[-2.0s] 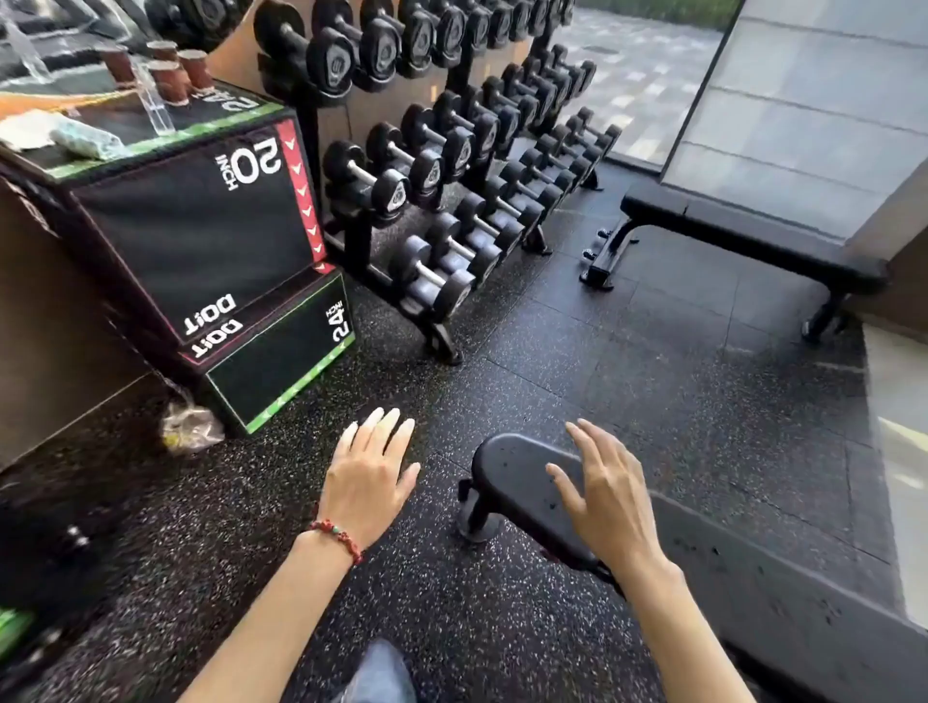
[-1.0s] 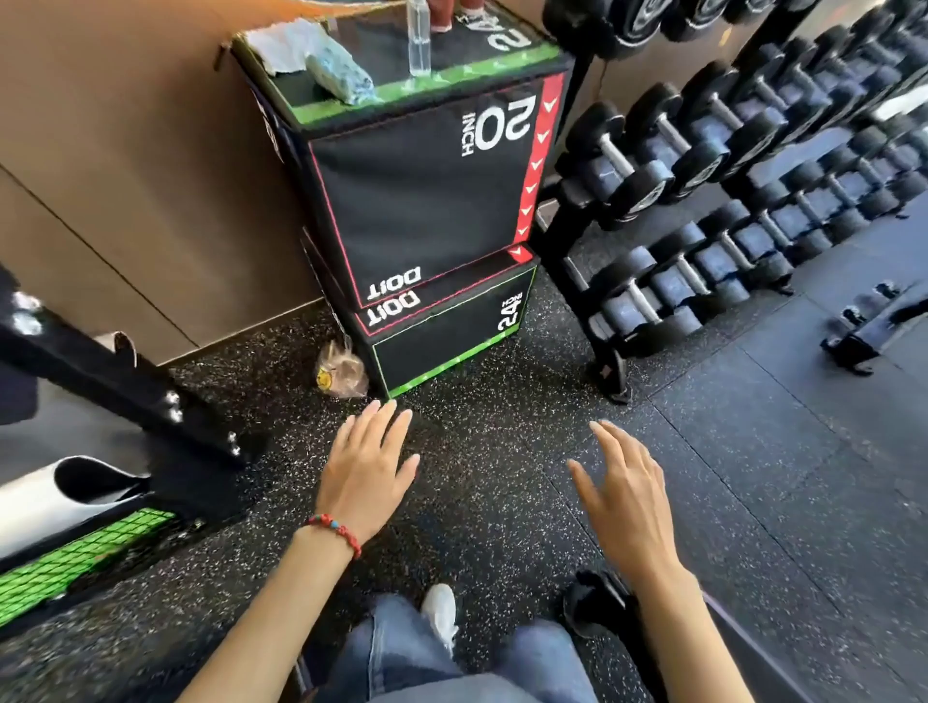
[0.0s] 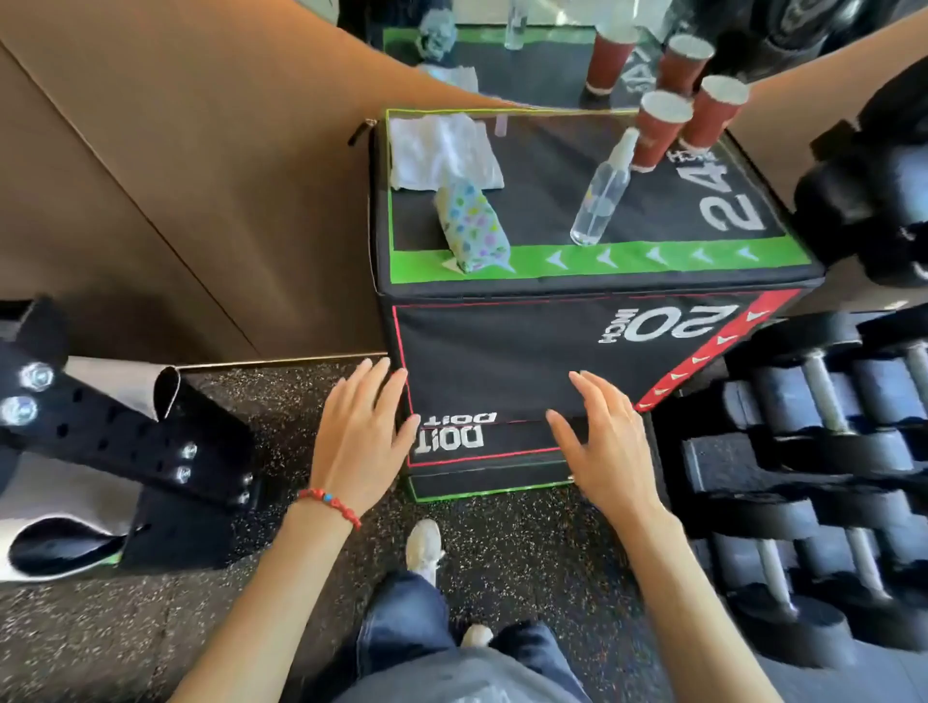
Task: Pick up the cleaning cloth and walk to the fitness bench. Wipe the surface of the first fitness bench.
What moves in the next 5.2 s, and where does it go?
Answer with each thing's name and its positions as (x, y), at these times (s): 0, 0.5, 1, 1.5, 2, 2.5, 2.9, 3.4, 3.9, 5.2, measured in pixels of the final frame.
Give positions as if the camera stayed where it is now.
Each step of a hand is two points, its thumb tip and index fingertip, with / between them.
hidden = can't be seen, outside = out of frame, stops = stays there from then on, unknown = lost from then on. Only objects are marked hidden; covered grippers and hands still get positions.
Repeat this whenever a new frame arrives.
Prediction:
light blue polka-dot cleaning cloth: (473, 226) (473, 226) (464, 225) (470, 221) (548, 301) (603, 533) outside outside hidden outside
left hand: (411, 413)/(394, 383) (402, 270)/(389, 252) (394, 268)/(377, 255) (394, 281)/(376, 265) (448, 304)/(446, 280) (522, 433)/(543, 404) outside outside outside outside
right hand: (552, 415)/(574, 379) (496, 235)/(518, 210) (457, 211)/(491, 208) (463, 214)/(476, 227) (549, 293)/(553, 299) (614, 517)/(673, 530) outside outside unknown

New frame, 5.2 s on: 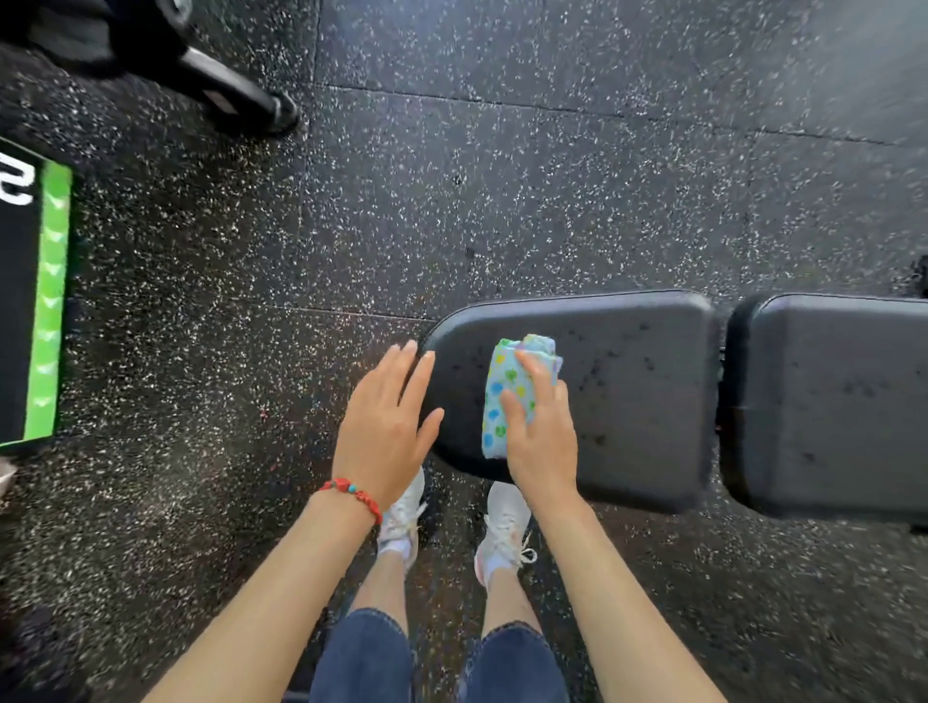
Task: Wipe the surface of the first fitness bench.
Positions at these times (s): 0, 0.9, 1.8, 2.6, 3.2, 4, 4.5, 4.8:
light blue polka-dot cleaning cloth: (519, 396) (640, 371) (654, 433) (730, 444) (534, 439) (875, 514) (900, 458) (878, 363)
left hand: (435, 401)/(423, 352) (448, 391)/(443, 339) (524, 387)/(520, 335) (508, 387)/(510, 338) (448, 401)/(458, 354) (679, 446)/(689, 394) (738, 409)/(734, 361) (738, 407)/(734, 359)
right hand: (509, 385)/(517, 348) (624, 357)/(655, 333) (638, 417)/(658, 391) (722, 430)/(741, 409) (517, 421)/(545, 403) (879, 506)/(892, 476) (878, 435)/(896, 413) (860, 346)/(885, 317)

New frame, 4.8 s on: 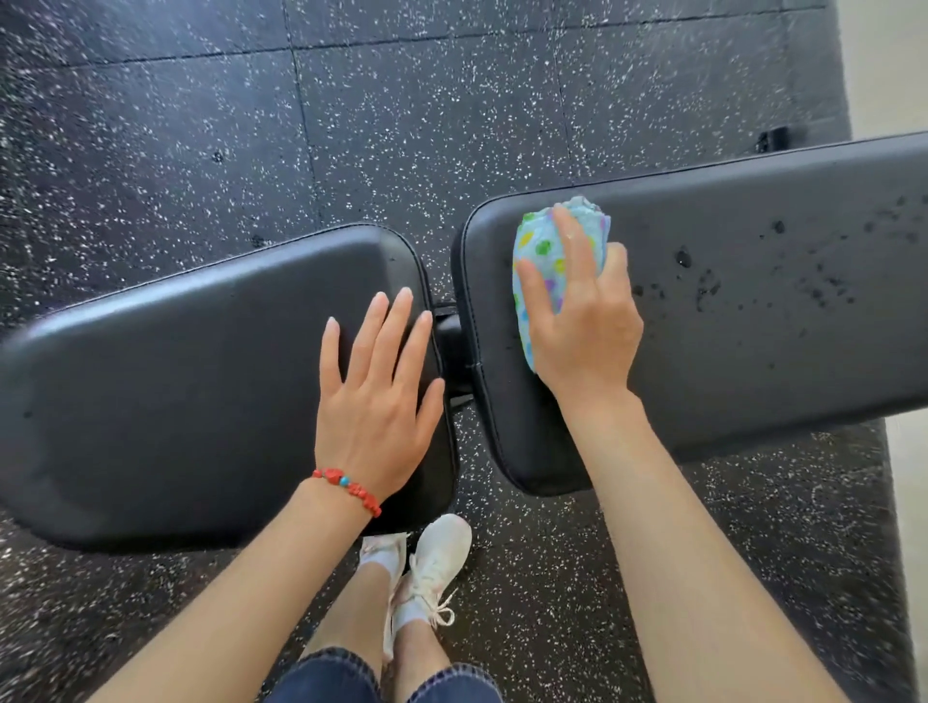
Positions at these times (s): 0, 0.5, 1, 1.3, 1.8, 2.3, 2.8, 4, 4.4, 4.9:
light blue polka-dot cleaning cloth: (560, 275) (540, 300) (623, 418) (639, 286) (729, 395) (764, 327) (771, 218) (859, 193) outside outside
left hand: (428, 366)/(414, 309) (429, 365)/(415, 312) (462, 356)/(454, 296) (540, 325)/(541, 260) (582, 317)/(565, 253) (607, 311)/(587, 247) (655, 303)/(645, 239) (733, 268)/(716, 208) (733, 267)/(719, 208) (812, 301)/(797, 241)
right hand: (527, 260)/(557, 217) (505, 273)/(546, 242) (594, 397)/(651, 376) (620, 253)/(656, 232) (708, 372)/(752, 350) (747, 307)/(792, 286) (765, 194)/(790, 172) (846, 172)/(856, 143) outside outside

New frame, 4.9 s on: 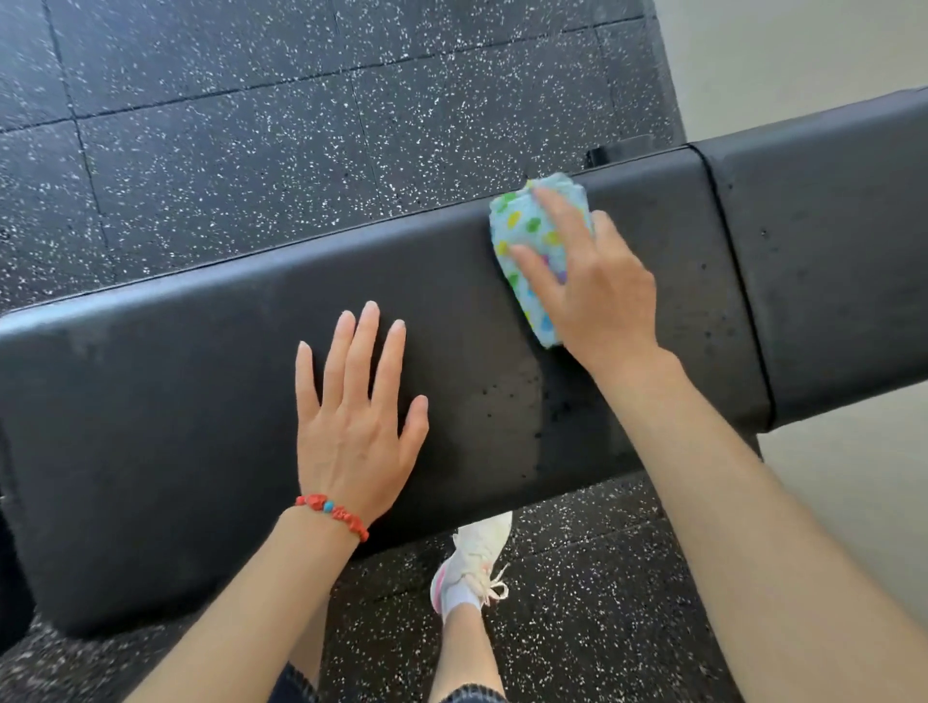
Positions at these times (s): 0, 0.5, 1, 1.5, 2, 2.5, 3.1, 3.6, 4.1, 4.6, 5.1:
light blue polka-dot cleaning cloth: (541, 255) (504, 319) (549, 371) (640, 388) (668, 398) (703, 306) (753, 361) (827, 230) (767, 179) (877, 184) (926, 227)
left hand: (410, 385)/(387, 319) (410, 387)/(387, 321) (401, 392)/(375, 333) (386, 446)/(362, 386) (454, 443)/(431, 380) (566, 372)/(535, 318) (618, 351)/(589, 294) (679, 276)/(651, 221) (677, 276)/(652, 216) (675, 275)/(653, 217) (724, 317)/(704, 263)
right hand: (522, 235)/(544, 185) (481, 314)/(494, 272) (519, 362)/(539, 319) (605, 374)/(638, 332) (643, 385)/(663, 341) (676, 286)/(697, 243) (733, 355)/(740, 310) (818, 216)/(832, 169) (745, 162)/(758, 119) (852, 163)/(874, 123) (912, 209)/outside

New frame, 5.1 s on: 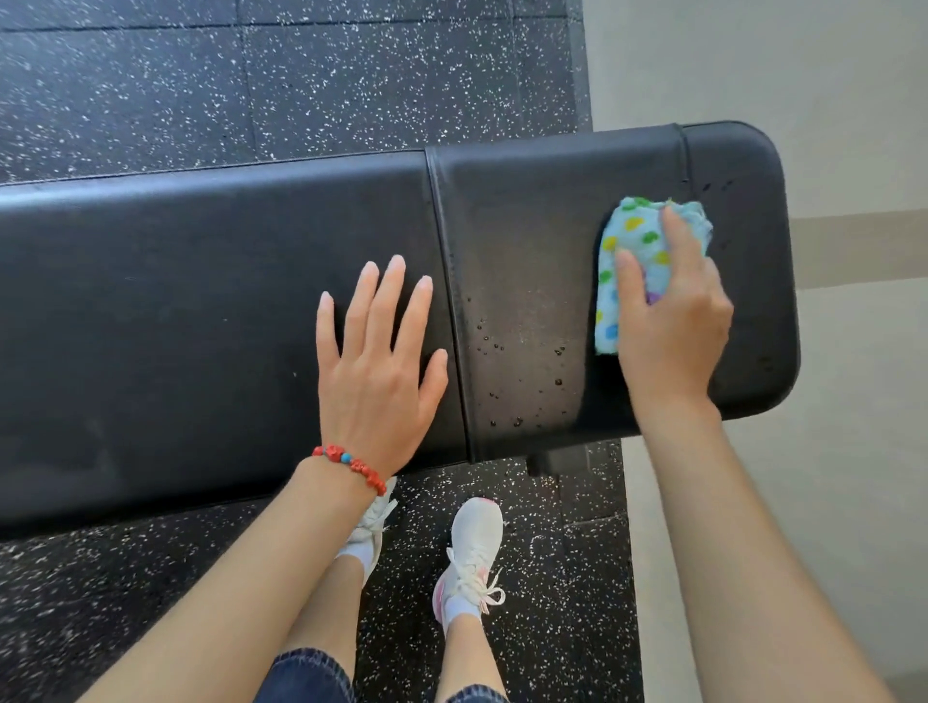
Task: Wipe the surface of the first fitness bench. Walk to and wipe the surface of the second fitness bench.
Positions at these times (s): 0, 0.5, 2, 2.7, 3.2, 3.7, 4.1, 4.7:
light blue polka-dot cleaning cloth: (650, 271) (670, 327) (736, 200) (775, 373) outside outside hidden hidden
left hand: (430, 338)/(416, 277) (433, 349)/(420, 290) (566, 323)/(552, 262) (601, 332)/(569, 282) outside outside unknown
right hand: (631, 250)/(672, 209) (637, 306)/(670, 269) (721, 171)/(750, 126) (756, 346)/(776, 308) outside unknown

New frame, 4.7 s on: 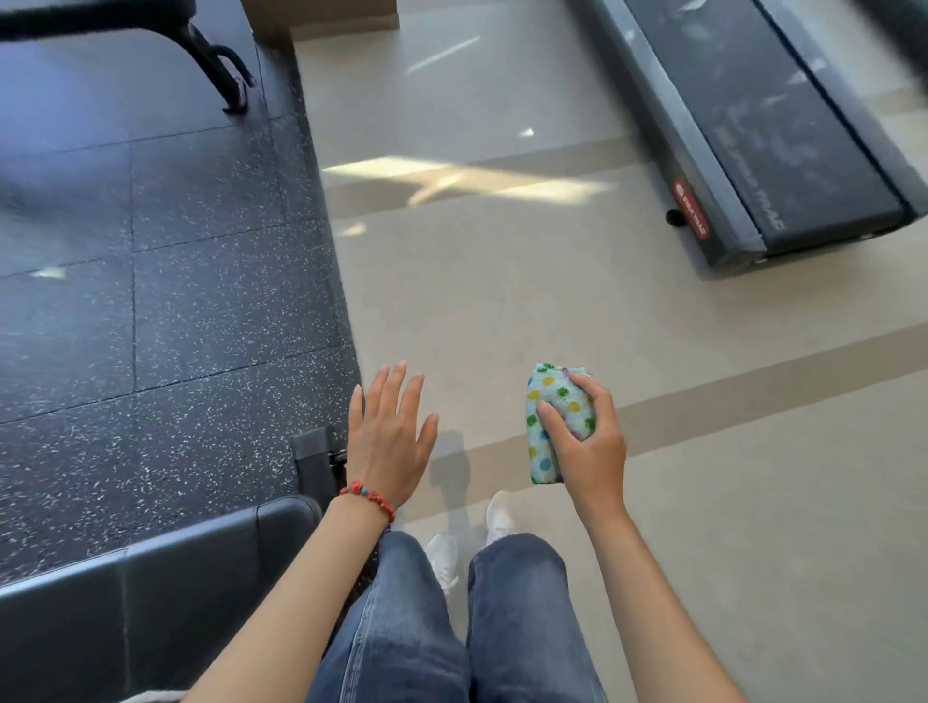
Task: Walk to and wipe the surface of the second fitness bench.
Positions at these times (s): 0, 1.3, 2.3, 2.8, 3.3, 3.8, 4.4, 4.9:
light blue polka-dot cleaning cloth: (560, 422) outside outside outside outside outside outside outside
left hand: (430, 412)/(415, 388) outside outside outside outside outside outside outside
right hand: (541, 402)/(565, 375) outside outside outside outside outside outside outside

